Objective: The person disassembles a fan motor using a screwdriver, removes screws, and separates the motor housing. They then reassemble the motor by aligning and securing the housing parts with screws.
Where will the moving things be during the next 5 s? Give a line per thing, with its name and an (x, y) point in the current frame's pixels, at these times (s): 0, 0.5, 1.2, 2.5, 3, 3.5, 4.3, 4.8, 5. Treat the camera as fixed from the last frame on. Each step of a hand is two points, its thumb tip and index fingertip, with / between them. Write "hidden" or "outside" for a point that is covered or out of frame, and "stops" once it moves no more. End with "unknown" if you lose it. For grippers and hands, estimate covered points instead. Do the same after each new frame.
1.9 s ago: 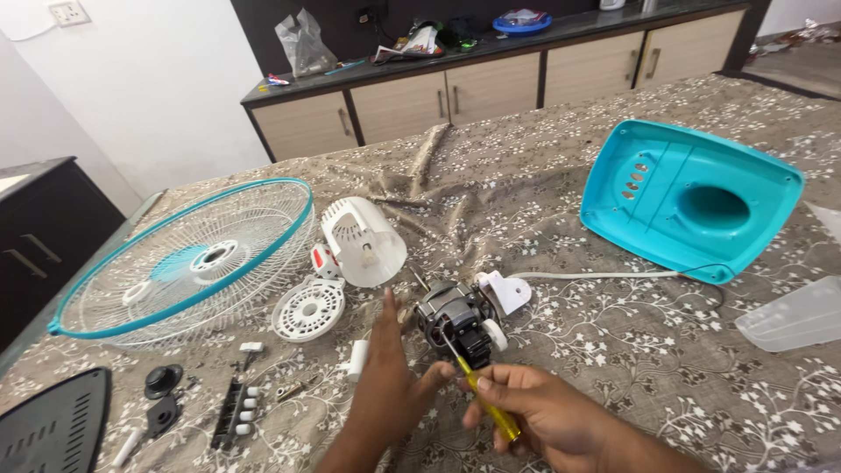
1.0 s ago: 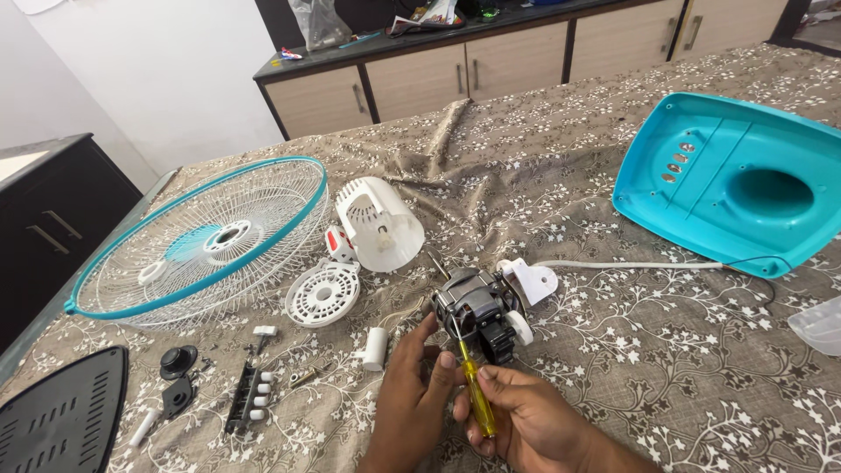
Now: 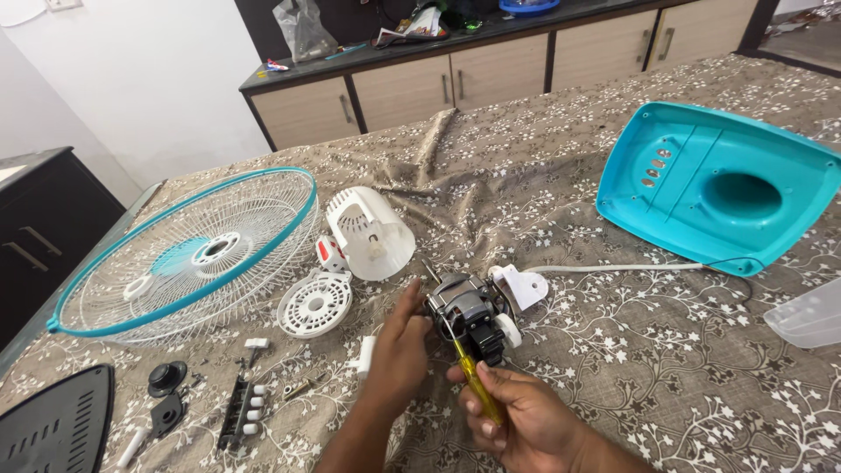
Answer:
yellow-handled screwdriver: (468, 367) (502, 369) (507, 350) (495, 350) (485, 348) (535, 328) (537, 300) (544, 318) (550, 312)
grey metal fan motor: (464, 313) (481, 316) (481, 319) (473, 311) (473, 311) (473, 311) (476, 316) (482, 314) (485, 315)
left hand: (422, 318)/(416, 277) (479, 355)/(449, 297) (486, 369)/(445, 294) (476, 359)/(436, 300) (477, 354)/(436, 291) (447, 346)/(436, 298) (432, 309)/(441, 305) (444, 321)/(447, 310) (449, 325)/(445, 310)
right hand: (487, 366)/(456, 378) (520, 364)/(494, 389) (503, 366)/(514, 360) (508, 352)/(516, 330) (485, 362)/(498, 341) (559, 346)/(536, 358) (552, 314)/(554, 344) (518, 339)/(546, 339) (526, 331)/(552, 327)

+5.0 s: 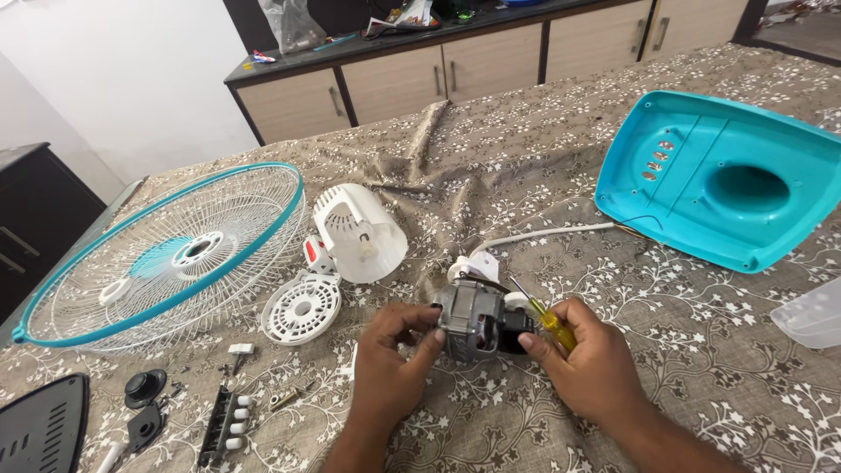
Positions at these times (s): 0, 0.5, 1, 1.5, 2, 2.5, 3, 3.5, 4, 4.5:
yellow-handled screwdriver: (547, 318) (540, 327) (525, 351) (524, 352) (524, 351) (522, 346) (525, 341) (526, 348) stops
right hand: (522, 338)/(549, 334) (553, 334)/(548, 344) (539, 363)/(538, 369) (540, 363)/(537, 371) (544, 359)/(541, 370) (545, 353)/(542, 363) (536, 352)/(541, 347) (544, 331)/(550, 343) (548, 339)/(552, 329) (538, 349)/(551, 330)

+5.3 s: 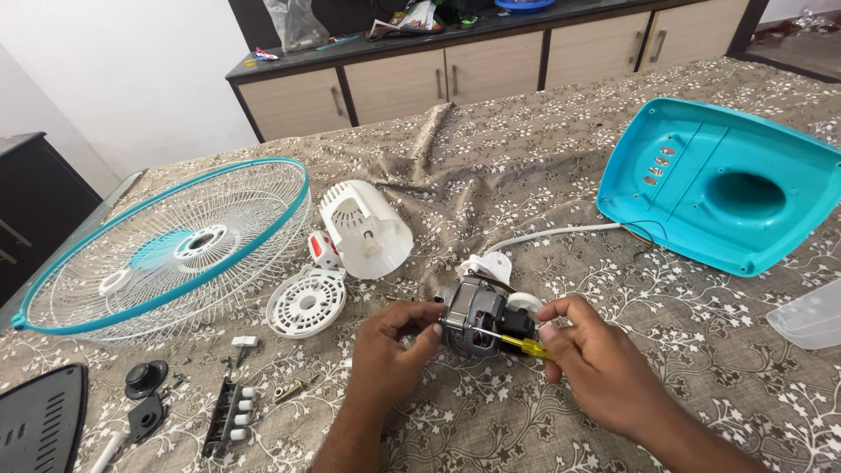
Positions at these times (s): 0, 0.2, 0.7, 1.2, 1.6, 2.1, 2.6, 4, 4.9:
right hand: (545, 336)/(543, 327) (528, 354)/(543, 316) (527, 355)/(540, 317) (529, 334)/(536, 312) (524, 338)/(533, 307) (536, 333)/(539, 312) (527, 347)/(542, 308) (519, 343)/(542, 302) (534, 333)/(541, 305)

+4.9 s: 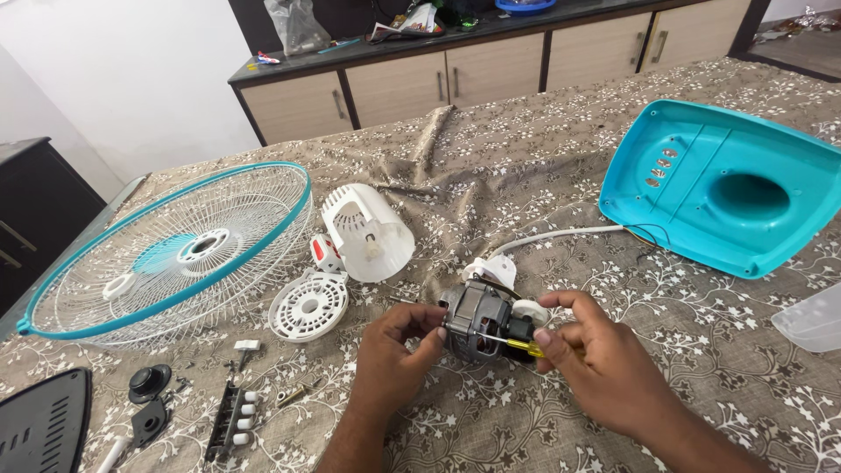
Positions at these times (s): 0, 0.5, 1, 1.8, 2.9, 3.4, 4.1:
yellow-handled screwdriver: (530, 347) (529, 348) (528, 345) (530, 349) (570, 306) stops
left hand: (440, 334)/(441, 322) (439, 335)/(443, 321) (440, 334)/(444, 321) (441, 329)/(442, 321) (439, 327)/(433, 310) (431, 329)/(430, 305) (440, 328)/(442, 322)
right hand: (537, 337)/(544, 309) (534, 347)/(540, 319) (523, 357)/(534, 313) (521, 361)/(531, 342) (575, 314)/(574, 306) stops

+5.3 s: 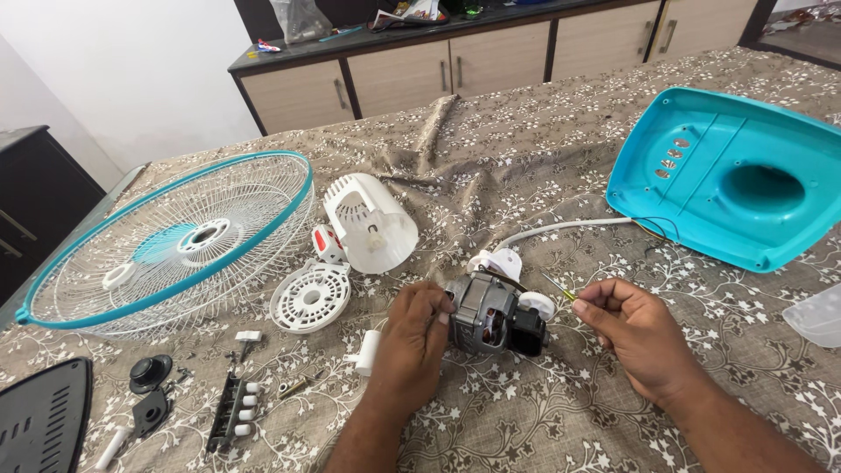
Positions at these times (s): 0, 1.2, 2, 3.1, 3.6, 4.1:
yellow-handled screwdriver: (576, 300) (575, 300) (574, 298) (572, 300) (572, 301) (618, 304)
left hand: (444, 314)/(447, 309) (442, 319)/(445, 310) (441, 311)/(441, 295) (442, 310)/(439, 298) (442, 303)/(441, 311) (476, 339)/(443, 321)

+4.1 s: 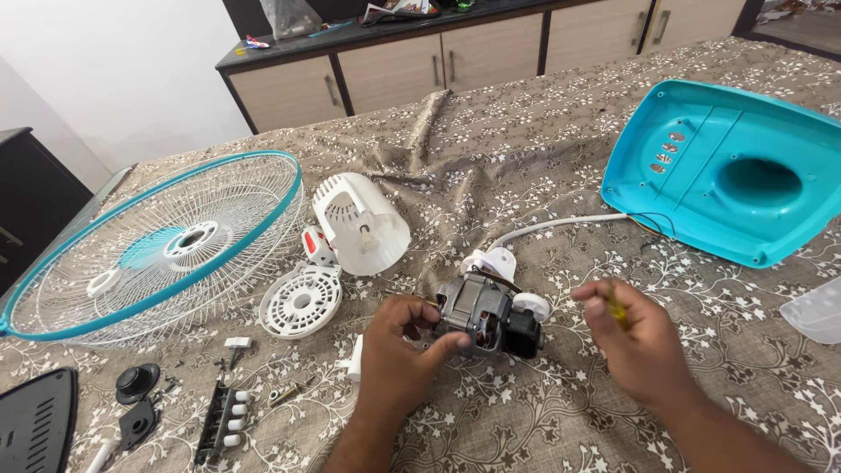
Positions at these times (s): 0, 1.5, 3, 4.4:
yellow-handled screwdriver: (612, 305) (508, 362) (535, 366) (540, 366)
left hand: (468, 342)/(435, 324) (461, 342)/(433, 311) (441, 361)/(451, 352) (278, 409)/(290, 392)
right hand: (588, 307)/(576, 305) (496, 351)/(512, 337) (522, 387)/(520, 384) (525, 388)/(525, 384)

